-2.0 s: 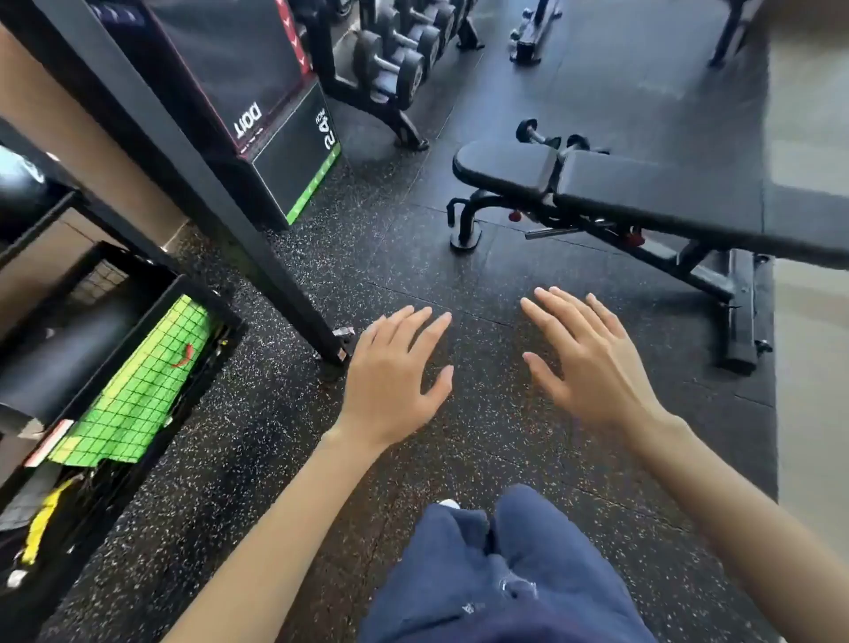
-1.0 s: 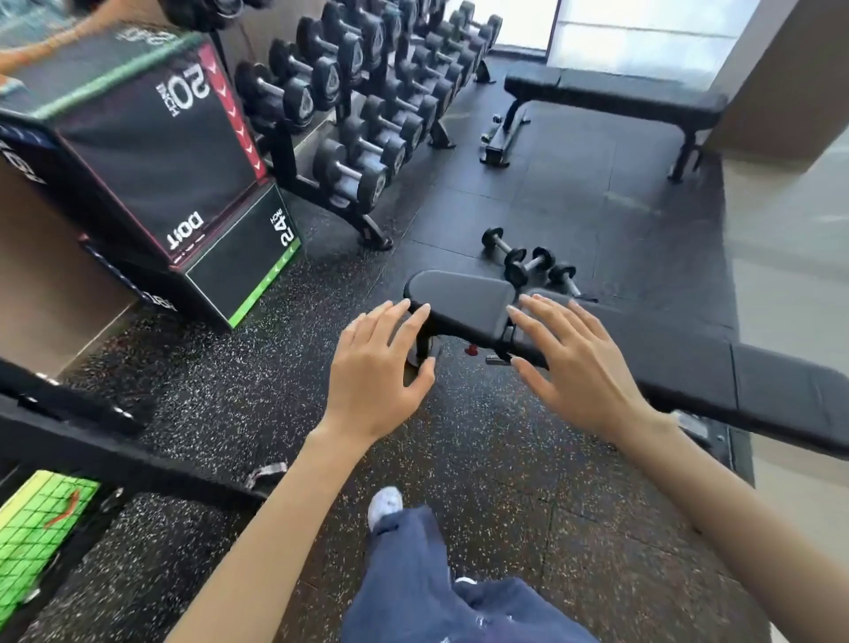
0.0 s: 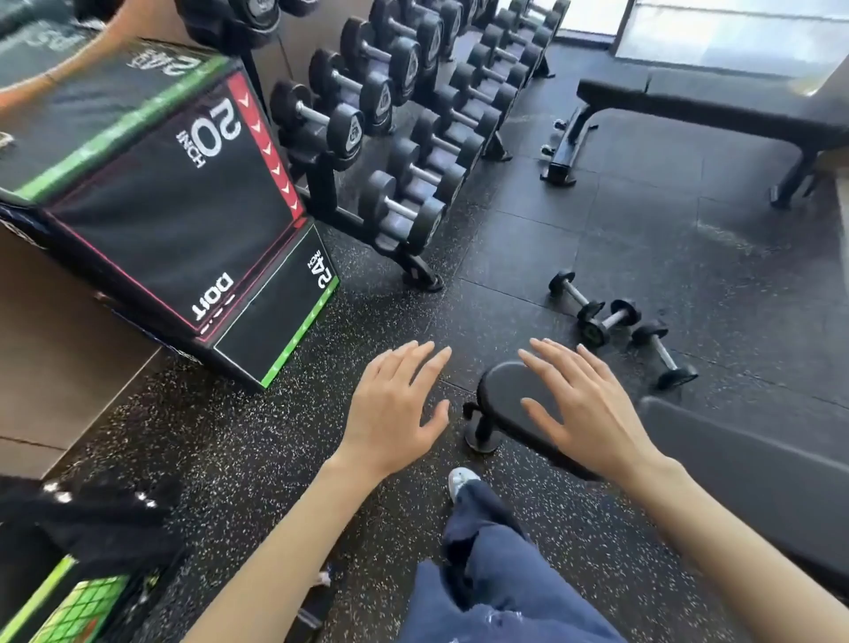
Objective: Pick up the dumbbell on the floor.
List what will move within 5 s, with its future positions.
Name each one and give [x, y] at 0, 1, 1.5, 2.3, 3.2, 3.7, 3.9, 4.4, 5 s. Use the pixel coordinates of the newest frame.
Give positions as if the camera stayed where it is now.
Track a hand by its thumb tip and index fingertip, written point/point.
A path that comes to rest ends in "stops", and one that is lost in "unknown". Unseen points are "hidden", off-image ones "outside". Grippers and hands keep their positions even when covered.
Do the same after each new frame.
left hand: [445, 399]/[441, 353] [399, 161]/[412, 150] [442, 143]/[458, 139] [569, 106]/[578, 110] [564, 262]/[569, 260] [561, 282]/[569, 273] [559, 285]/[570, 273] [545, 279]/[558, 266] [545, 276]/[555, 263]
right hand: [527, 398]/[524, 356] [447, 181]/[460, 167] [505, 165]/[522, 151] [619, 149]/[633, 139] [592, 283]/[600, 278] [583, 299]/[591, 293] [585, 305]/[593, 296] [570, 299]/[577, 290] [549, 287]/[558, 289]

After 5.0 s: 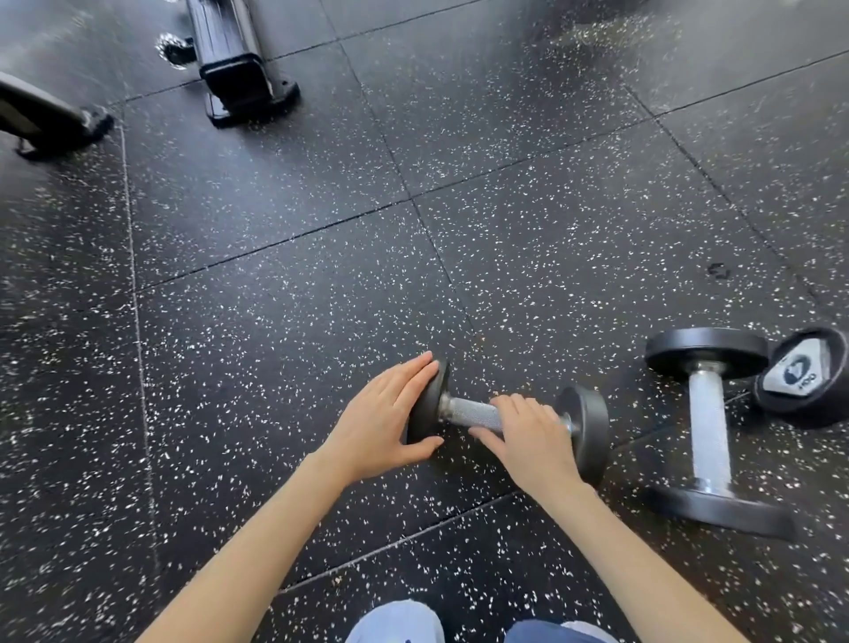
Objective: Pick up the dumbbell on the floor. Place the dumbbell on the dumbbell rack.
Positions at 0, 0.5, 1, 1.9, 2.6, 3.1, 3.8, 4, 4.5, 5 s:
black dumbbell with steel handle: [507, 419] [511, 407] [659, 282] hidden hidden hidden hidden hidden hidden hidden
left hand: [443, 437]/[433, 360] [449, 404]/[438, 338] [460, 206]/[386, 126] unknown
right hand: [470, 437]/[494, 417] [457, 412]/[502, 405] [477, 308]/[585, 309] unknown

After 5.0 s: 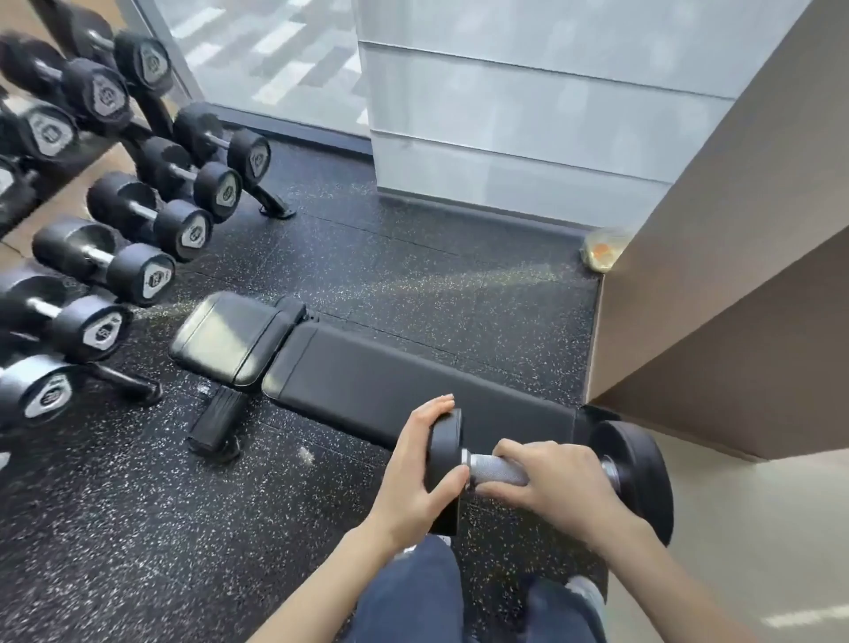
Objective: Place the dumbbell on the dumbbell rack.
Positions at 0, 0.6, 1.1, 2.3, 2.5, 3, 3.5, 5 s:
black dumbbell with steel handle: [541, 472] [818, 419] [760, 333] [651, 198] [594, 173] [471, 89] [403, 16] outside
left hand: [468, 458]/[452, 400] [736, 435]/[675, 388] [706, 363]/[650, 336] [619, 219]/[580, 216] [560, 193]/[527, 193] [438, 103]/[415, 107] [376, 27]/[361, 36] outside
right hand: [476, 494]/[498, 455] [758, 460]/[711, 422] [703, 384]/[679, 353] [627, 251]/[594, 237] [582, 217]/[551, 216] [454, 135]/[443, 139] [395, 57]/[383, 69] outside

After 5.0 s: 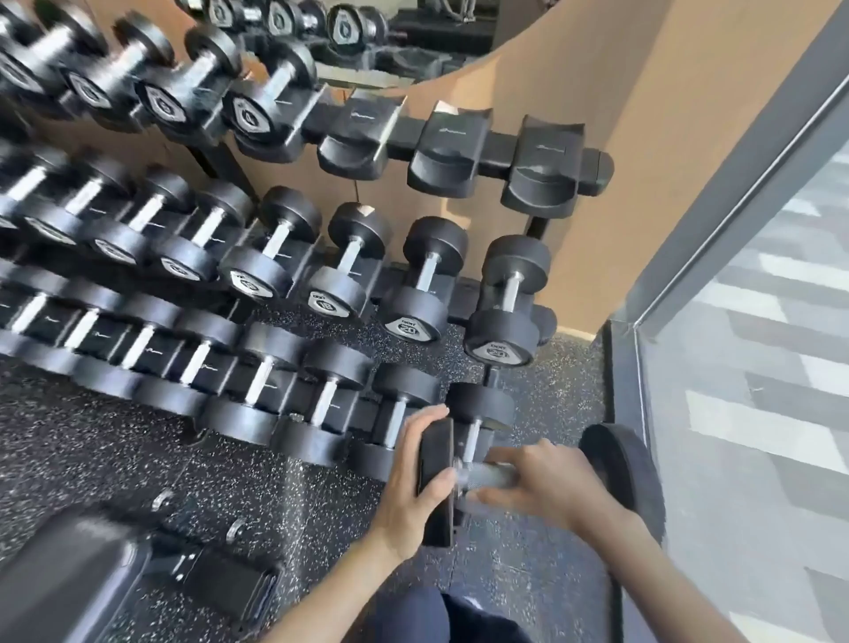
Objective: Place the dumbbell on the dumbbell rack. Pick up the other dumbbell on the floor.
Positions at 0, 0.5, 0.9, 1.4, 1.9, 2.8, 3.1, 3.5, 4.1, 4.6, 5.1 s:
black dumbbell with steel handle: [531, 479] [533, 388] [558, 324] [553, 251] [533, 224] [484, 216] [478, 216] [463, 209] [463, 209] hidden hidden
left hand: [456, 459]/[449, 407] [484, 314]/[476, 289] [544, 236]/[526, 224] [594, 168]/[570, 163] [579, 143]/[557, 138] [545, 132]/[526, 138] [559, 143]/[530, 145] [589, 213]/[555, 217] [622, 305]/[588, 324] [621, 391]/[581, 405] [561, 417]/[518, 430]
right hand: [465, 496]/[482, 461] [498, 346]/[512, 333] [559, 265]/[549, 254] [604, 194]/[593, 188] [583, 165]/[572, 157] [561, 146]/[547, 138] [559, 145]/[540, 142] [587, 141]/[558, 138] [604, 267]/[568, 274] [591, 339]/[542, 345] [535, 369]/[492, 379]

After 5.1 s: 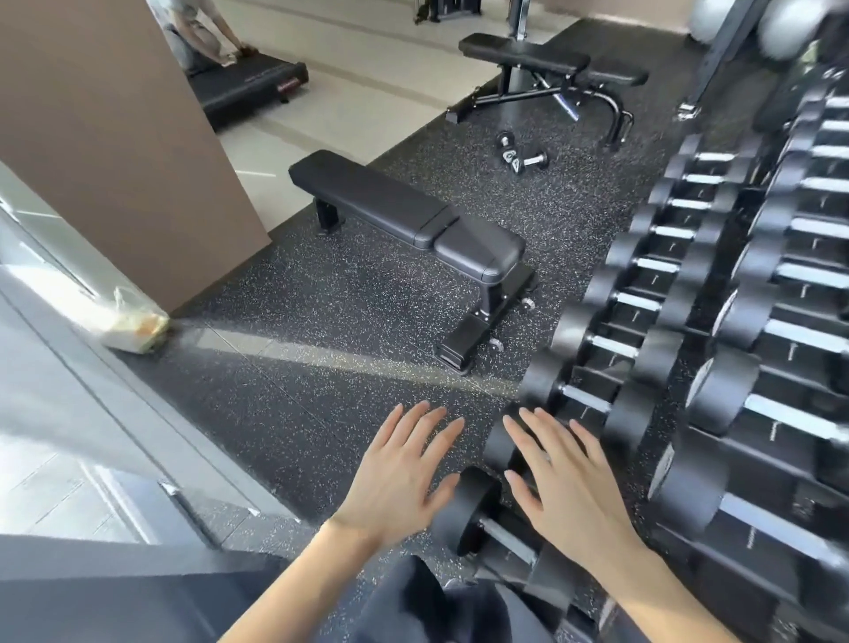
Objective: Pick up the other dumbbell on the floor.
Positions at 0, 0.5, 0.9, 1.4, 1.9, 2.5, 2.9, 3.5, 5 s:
left hand: [454, 476]/[456, 423] [423, 357]/[433, 329] [376, 281]/[390, 262] [398, 259]/[412, 243] [488, 193]/[495, 181] [529, 155]/[535, 148] [538, 118]/[543, 113] [569, 89]/[568, 86] [586, 21]/[581, 22]
right hand: [516, 469]/[519, 428] [469, 363]/[488, 346] [421, 281]/[446, 269] [435, 264]/[457, 255] [525, 192]/[541, 181] [570, 161]/[584, 157] [578, 114]/[589, 110] [609, 89]/[615, 72] [611, 16]/[609, 10]

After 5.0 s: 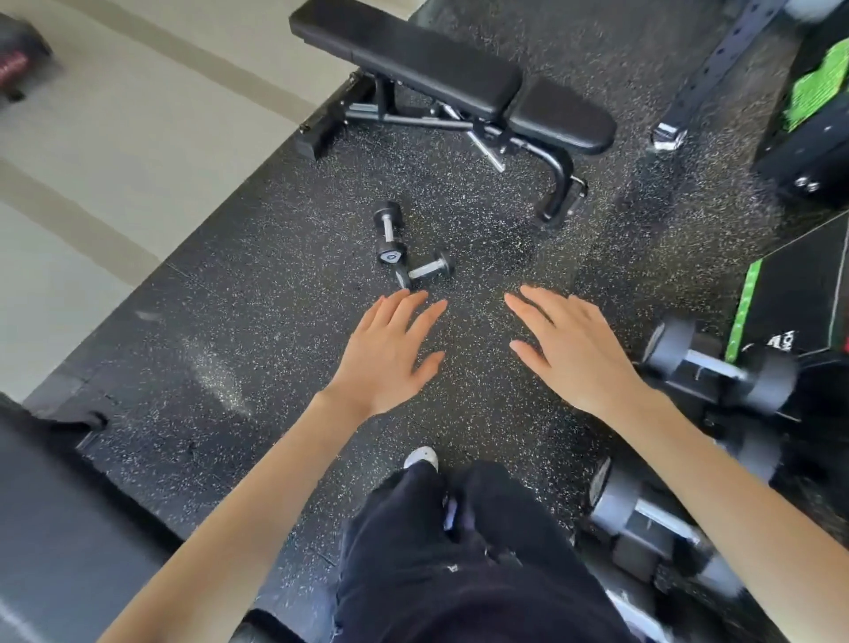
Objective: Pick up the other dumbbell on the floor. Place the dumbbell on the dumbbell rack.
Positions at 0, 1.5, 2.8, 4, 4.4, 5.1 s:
black dumbbell with steel handle: [426, 269] [426, 269] [427, 269] [374, 79] [280, 116] [140, 128]
left hand: [439, 352]/[434, 308] [398, 232]/[389, 220] [410, 273]/[395, 264] [335, 67]/[296, 95] [235, 121]/[198, 156] [119, 145]/[92, 188]
right hand: [515, 340]/[515, 293] [435, 218]/[426, 208] [414, 277]/[415, 272] [360, 110]/[349, 113] [277, 161]/[260, 160] [159, 162]/[148, 168]

